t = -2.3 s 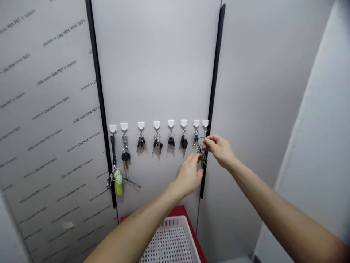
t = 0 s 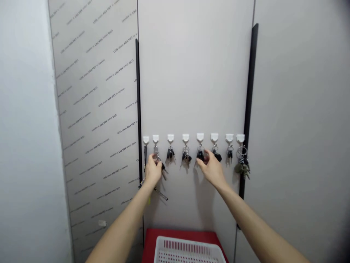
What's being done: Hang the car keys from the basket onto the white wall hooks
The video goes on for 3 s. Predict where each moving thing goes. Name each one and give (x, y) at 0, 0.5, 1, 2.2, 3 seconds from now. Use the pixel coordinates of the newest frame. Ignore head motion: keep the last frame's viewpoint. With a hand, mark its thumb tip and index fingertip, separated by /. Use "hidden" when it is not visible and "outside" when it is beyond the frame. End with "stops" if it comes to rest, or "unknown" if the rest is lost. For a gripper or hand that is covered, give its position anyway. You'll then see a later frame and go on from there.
lanyard keychain with green charms: (149, 197) (149, 197) (149, 197) (149, 197) (152, 171)
keys with silver clip: (160, 164) (168, 168) hidden hidden hidden
fanned bunch of black keys: (170, 154) (170, 154) (172, 153) (198, 196) hidden
bunch of black keys: (200, 156) (186, 171) hidden hidden hidden
keys with large black fob: (217, 156) (217, 156) (217, 156) (216, 156) (202, 227)
left hand: (161, 162)/(157, 156) (166, 162)/(169, 161) (172, 158)/(170, 155) (193, 185)/(194, 191) (139, 143)/(141, 145)
right hand: (198, 160)/(203, 152) (192, 175)/(188, 174) (189, 157)/(189, 157) (214, 155)/(216, 155) (222, 175)/(218, 171)

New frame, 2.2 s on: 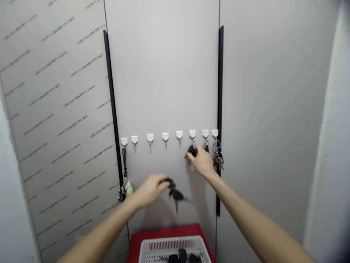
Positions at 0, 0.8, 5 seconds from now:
lanyard keychain with green charms: (127, 187) (121, 177) outside
keys with large black fob: (192, 151) (179, 223) hidden
left hand: (169, 184)/(171, 189) (112, 145)/(115, 148) (150, 222)/(147, 230)
right hand: (190, 151)/(193, 150) (197, 169)/(195, 165) (171, 201)/(178, 216)

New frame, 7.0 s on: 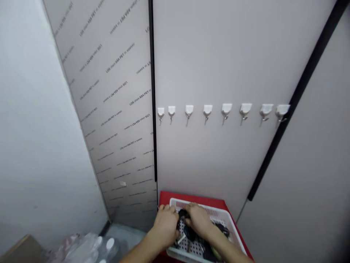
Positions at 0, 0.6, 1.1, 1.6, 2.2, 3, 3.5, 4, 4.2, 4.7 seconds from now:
lanyard keychain with green charms: (182, 218) (178, 210) (159, 157) (160, 162) (161, 158) stops
fanned bunch of black keys: hidden hidden hidden hidden hidden (192, 215) (191, 208) (188, 180) (180, 151) (172, 123)
left hand: (179, 232)/(179, 223) (184, 188)/(186, 183) (154, 128)/(161, 132) unknown
right hand: (189, 218)/(184, 212) (185, 177)/(184, 176) (159, 119)/(159, 117) (160, 122)/(159, 121) (197, 213)/(195, 214) (205, 216)/(199, 209) (191, 202)/(190, 206) (185, 173)/(187, 177) (179, 142)/(180, 146) (172, 115)/(171, 119)

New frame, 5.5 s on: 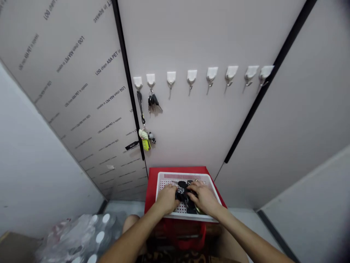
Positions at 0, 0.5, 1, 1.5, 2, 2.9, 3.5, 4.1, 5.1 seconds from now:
keys with silver clip: hidden hidden hidden (175, 141) (171, 113) stops
bunch of black keys: hidden hidden hidden hidden hidden (181, 185) (179, 167) (185, 143) (189, 101)
left hand: (177, 202)/(178, 192) (173, 191)/(176, 184) (171, 190)/(176, 187) (172, 145)/(172, 140) (166, 117)/(167, 110) (179, 187)/(180, 185) (181, 171)/(184, 171) (180, 154)/(182, 144) (182, 171)/(184, 161)
right hand: (189, 194)/(187, 191) (183, 184)/(177, 180) (173, 176)/(174, 181) (171, 124)/(170, 124) (168, 90)/(171, 90) (193, 189)/(188, 184) (186, 174)/(182, 168) (190, 134)/(190, 138) (199, 151)/(195, 148)

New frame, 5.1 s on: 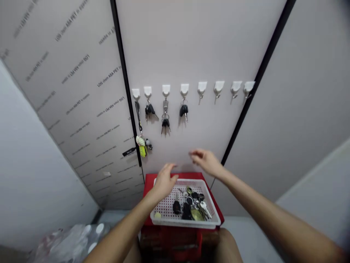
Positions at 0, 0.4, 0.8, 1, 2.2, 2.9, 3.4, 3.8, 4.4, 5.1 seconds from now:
keys with large black fob: (177, 207) (176, 203) (178, 198) (179, 194) (199, 107) (199, 110) stops
key bunch with brass fob: (197, 213) (197, 213) (197, 213) (197, 213) (197, 213) (197, 213) (198, 213) (190, 194) (216, 135) (219, 116)
left hand: (176, 176)/(178, 167) (173, 209)/(177, 199) (176, 207)/(180, 206) (179, 191)/(179, 192) (202, 116)/(199, 104) (185, 196)/(186, 185) (175, 199)/(178, 196) (177, 187)/(180, 181) (213, 136)/(214, 136) (216, 115)/(215, 116)
right hand: (192, 157)/(188, 155) (192, 208)/(187, 200) (190, 199)/(187, 195) (186, 192)/(181, 189) (205, 95)/(207, 98) (197, 188)/(192, 184) (193, 198)/(189, 200) (192, 180)/(193, 184) (217, 112)/(216, 115) (220, 96)/(220, 97)

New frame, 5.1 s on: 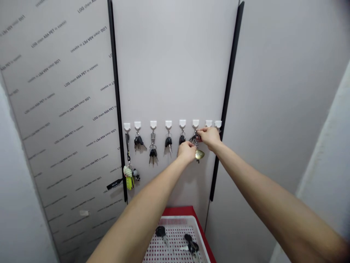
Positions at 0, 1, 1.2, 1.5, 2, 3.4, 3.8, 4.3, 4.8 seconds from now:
bunch of black and silver keys: (191, 245) (191, 245) (191, 245) (191, 245) (191, 245) (188, 243) (189, 246) (184, 213) (220, 157)
small black key set: (161, 232) (162, 233) (163, 237) (176, 218) (199, 175) (208, 140) stops
left hand: (195, 148)/(195, 148) (156, 236)/(161, 230) (160, 233)/(166, 230) (173, 214)/(178, 210) (195, 181)/(196, 176) (184, 247)/(188, 239) (181, 241)/(189, 241) (181, 210)/(182, 208) (216, 180)/(216, 170)
right hand: (196, 132)/(196, 133) (166, 239)/(164, 233) (169, 237)/(165, 231) (177, 220)/(176, 216) (202, 169)/(202, 173) (190, 241)/(190, 242) (192, 237)/(187, 237) (189, 209)/(188, 213) (222, 146)/(222, 148)

